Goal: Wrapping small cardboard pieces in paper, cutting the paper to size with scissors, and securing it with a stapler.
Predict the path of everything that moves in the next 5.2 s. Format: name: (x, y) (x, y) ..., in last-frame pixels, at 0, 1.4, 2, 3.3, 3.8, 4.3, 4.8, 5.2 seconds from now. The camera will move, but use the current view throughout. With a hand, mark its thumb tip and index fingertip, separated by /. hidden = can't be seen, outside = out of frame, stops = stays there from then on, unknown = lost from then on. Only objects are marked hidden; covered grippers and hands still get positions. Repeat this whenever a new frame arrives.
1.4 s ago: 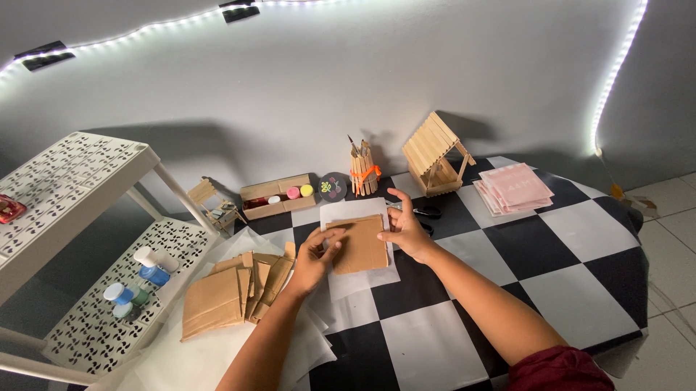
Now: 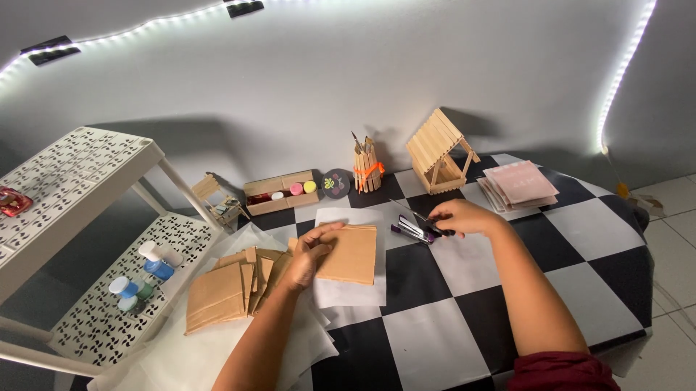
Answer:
brown cardboard square: (348, 255) (351, 258) (352, 256) (343, 238) (346, 233) (375, 241) (361, 242) (292, 196)
white and pink wrapping paper: (351, 291) (351, 291) (351, 291) (352, 274) (359, 268) (355, 235) (371, 241) (255, 206)
black-handled scissors: (424, 222) (428, 237) (430, 236) (430, 250) (386, 224) (401, 208) (390, 221) (364, 251)
left hand: (330, 249)/(342, 222) (335, 252)/(345, 227) (335, 250)/(346, 227) (321, 241)/(324, 220) (331, 238)/(294, 204) (313, 229)/(352, 218) (345, 251)/(338, 226) (292, 213)/(270, 208)
right hand: (438, 227)/(430, 220) (439, 249)/(425, 238) (440, 248)/(425, 236) (444, 267)/(425, 254) (370, 241)/(377, 221) (391, 224)/(396, 206) (382, 222)/(386, 202) (353, 268)/(358, 261)

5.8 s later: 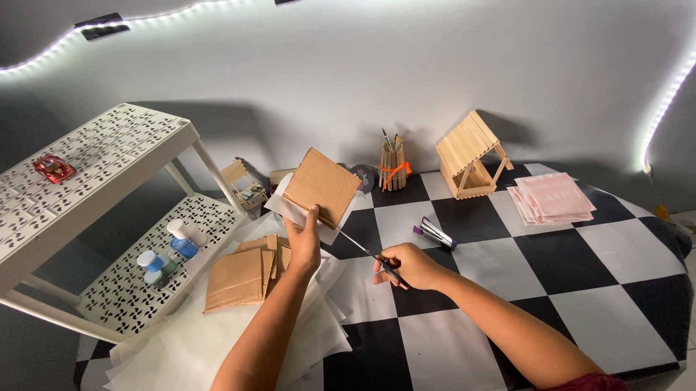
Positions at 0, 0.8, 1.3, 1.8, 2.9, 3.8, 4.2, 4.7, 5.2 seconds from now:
brown cardboard square: (322, 188) (323, 188) (322, 188) (316, 187) (321, 193) (339, 200) (369, 223) (373, 224) (370, 228)
white and pink wrapping paper: (294, 209) (295, 208) (296, 208) (285, 203) (293, 202) (312, 206) (369, 225) (408, 230) (393, 227)
black-handled scissors: (377, 260) (377, 259) (377, 259) (378, 258) (400, 233) (441, 207) (447, 207) (453, 212) (453, 212)
left hand: (321, 206)/(296, 197) (321, 206)/(294, 196) (321, 207)/(293, 196) (314, 205)/(291, 193) (312, 210)/(298, 195) (324, 215)/(313, 195) (352, 227)/(350, 202) (356, 228)/(350, 201) (359, 234)/(359, 211)
right hand: (371, 285)/(377, 276) (372, 287)/(378, 275) (373, 285)/(377, 274) (376, 279)/(378, 275) (389, 250)/(393, 247) (438, 233)/(447, 206) (454, 219)/(461, 220) (405, 224)/(406, 224) (405, 221)/(398, 222)

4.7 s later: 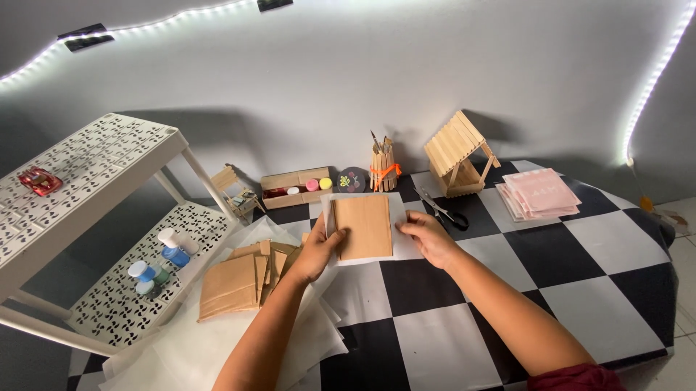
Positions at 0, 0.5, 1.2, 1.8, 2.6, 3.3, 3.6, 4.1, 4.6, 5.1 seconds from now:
brown cardboard square: (363, 227) (361, 231) (368, 227) (368, 234) (362, 248) (373, 218) (364, 210) (354, 202) stops
white and pink wrapping paper: (398, 231) (383, 229) (388, 228) (381, 236) (375, 254) (382, 234) (371, 231) (363, 222) stops
purple and silver stapler: (429, 234) (429, 234) (429, 234) (429, 234) (429, 234) (429, 234) (429, 234) (415, 223) (405, 226) (394, 230)
left hand: (346, 231)/(340, 205) (350, 237)/(349, 215) (326, 218)/(347, 222) (352, 237)/(362, 229) (351, 251)/(373, 239) (376, 245)/(367, 228) (364, 235)/(349, 216) (347, 226)/(339, 214) (342, 226)/(326, 207) (347, 226)/(333, 205)
right hand: (395, 225)/(396, 226) (395, 222)/(388, 224) (397, 230)/(396, 214) (389, 239)/(386, 219) (383, 251)/(392, 216) (380, 242)/(385, 230) (388, 229)/(394, 227) (413, 208)/(411, 217) (397, 234)/(405, 221) (379, 237)/(386, 224)

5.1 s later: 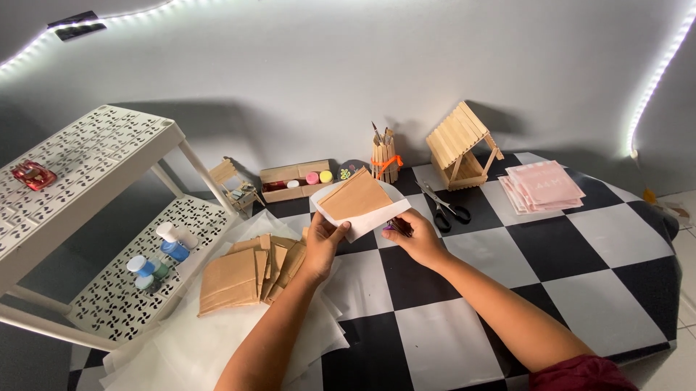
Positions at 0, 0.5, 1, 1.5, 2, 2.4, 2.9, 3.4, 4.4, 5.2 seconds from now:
brown cardboard square: (355, 197) (362, 202) (363, 205) (374, 206) (373, 204) (366, 218) (380, 243) (372, 245) (381, 206) (374, 206)
white and pink wrapping paper: (365, 218) (371, 225) (374, 225) (388, 224) (388, 224) (369, 241) (397, 234) (389, 242) (378, 188) (372, 193)
purple and silver stapler: (397, 226) (409, 224) (412, 222) (391, 245) (391, 246) (412, 226) (435, 230) stops
left hand: (348, 221)/(334, 200) (352, 224)/(342, 207) (359, 230)/(348, 214) (375, 234)/(363, 219) (373, 235)/(359, 219) (344, 226)/(345, 215) (354, 231)/(352, 208) (352, 225)/(346, 208) (358, 252)/(361, 215) (367, 228)/(361, 224)
right hand: (381, 232)/(388, 218) (391, 219)/(393, 217) (394, 216)/(400, 227) (374, 246)/(382, 253) (370, 246)/(383, 258) (409, 232)/(408, 219) (391, 237)/(400, 248) (391, 225)/(388, 224) (399, 215)/(404, 218) (389, 220)/(394, 218)

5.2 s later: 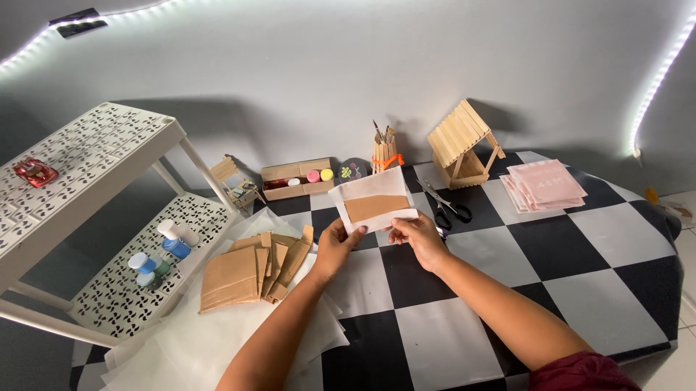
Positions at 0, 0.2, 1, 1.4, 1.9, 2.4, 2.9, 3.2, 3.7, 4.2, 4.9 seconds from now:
brown cardboard square: (375, 206) (376, 205) (365, 195) (382, 205) (389, 207) (386, 207) (383, 209) (376, 207) (373, 207) (357, 202) (364, 209)
white and pink wrapping paper: (373, 193) (373, 193) (362, 184) (378, 195) (385, 197) (381, 197) (380, 198) (373, 197) (371, 197) (355, 193) (364, 213)
purple and silver stapler: (439, 231) (430, 231) (397, 229) (389, 236) (389, 238) (391, 236) (396, 233) (407, 222) (411, 218) (414, 219) (433, 224)
left hand: (368, 228)/(362, 224) (362, 226)/(361, 226) (350, 220)/(348, 228) (369, 232)/(361, 234) (373, 234)/(368, 238) (371, 238)/(365, 234) (364, 236)/(361, 225) (354, 233)/(348, 215) (350, 235)/(343, 212) (327, 221)/(334, 212) (371, 242)/(363, 219)
right hand: (390, 220)/(395, 219) (398, 213)/(399, 217) (388, 240)/(393, 225) (374, 237)/(377, 242) (380, 233)/(382, 243) (379, 234)/(383, 244) (384, 230)/(388, 238) (392, 216)/(396, 229) (399, 213)/(401, 222) (407, 226)/(413, 206) (384, 235)/(374, 234)

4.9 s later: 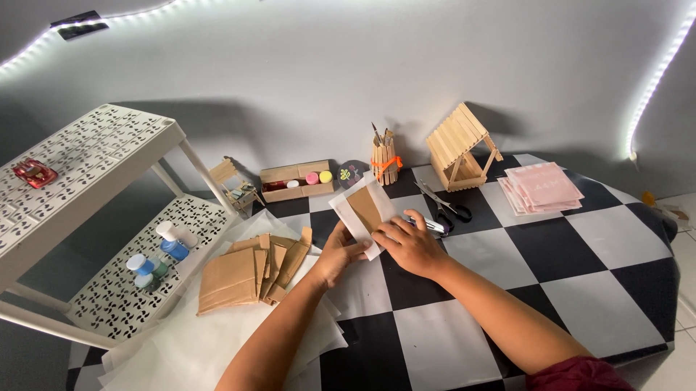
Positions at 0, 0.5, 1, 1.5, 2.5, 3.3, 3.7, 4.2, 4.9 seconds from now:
brown cardboard square: (364, 211) (362, 213) (373, 208) (392, 207) hidden hidden hidden hidden hidden
white and pink wrapping paper: (364, 214) (363, 216) (373, 210) (390, 209) (377, 231) (368, 214) (365, 213) (388, 213) (564, 175)
left hand: (371, 243)/(363, 220) (368, 246)/(359, 226) (379, 259)/(367, 227) (372, 249)/(370, 232) (344, 228)/(346, 223) (348, 227)/(349, 226) (350, 232)/(344, 214) (368, 245)/(372, 220) (538, 220)/(548, 185)
right hand: (384, 236)/(374, 235) (378, 247)/(375, 251) (379, 246)/(381, 245) (379, 246)/(381, 246) (400, 215)/(397, 217) (386, 230)/(389, 213) (391, 237)/(390, 212) (404, 210)/(402, 202) (591, 175)/(594, 168)

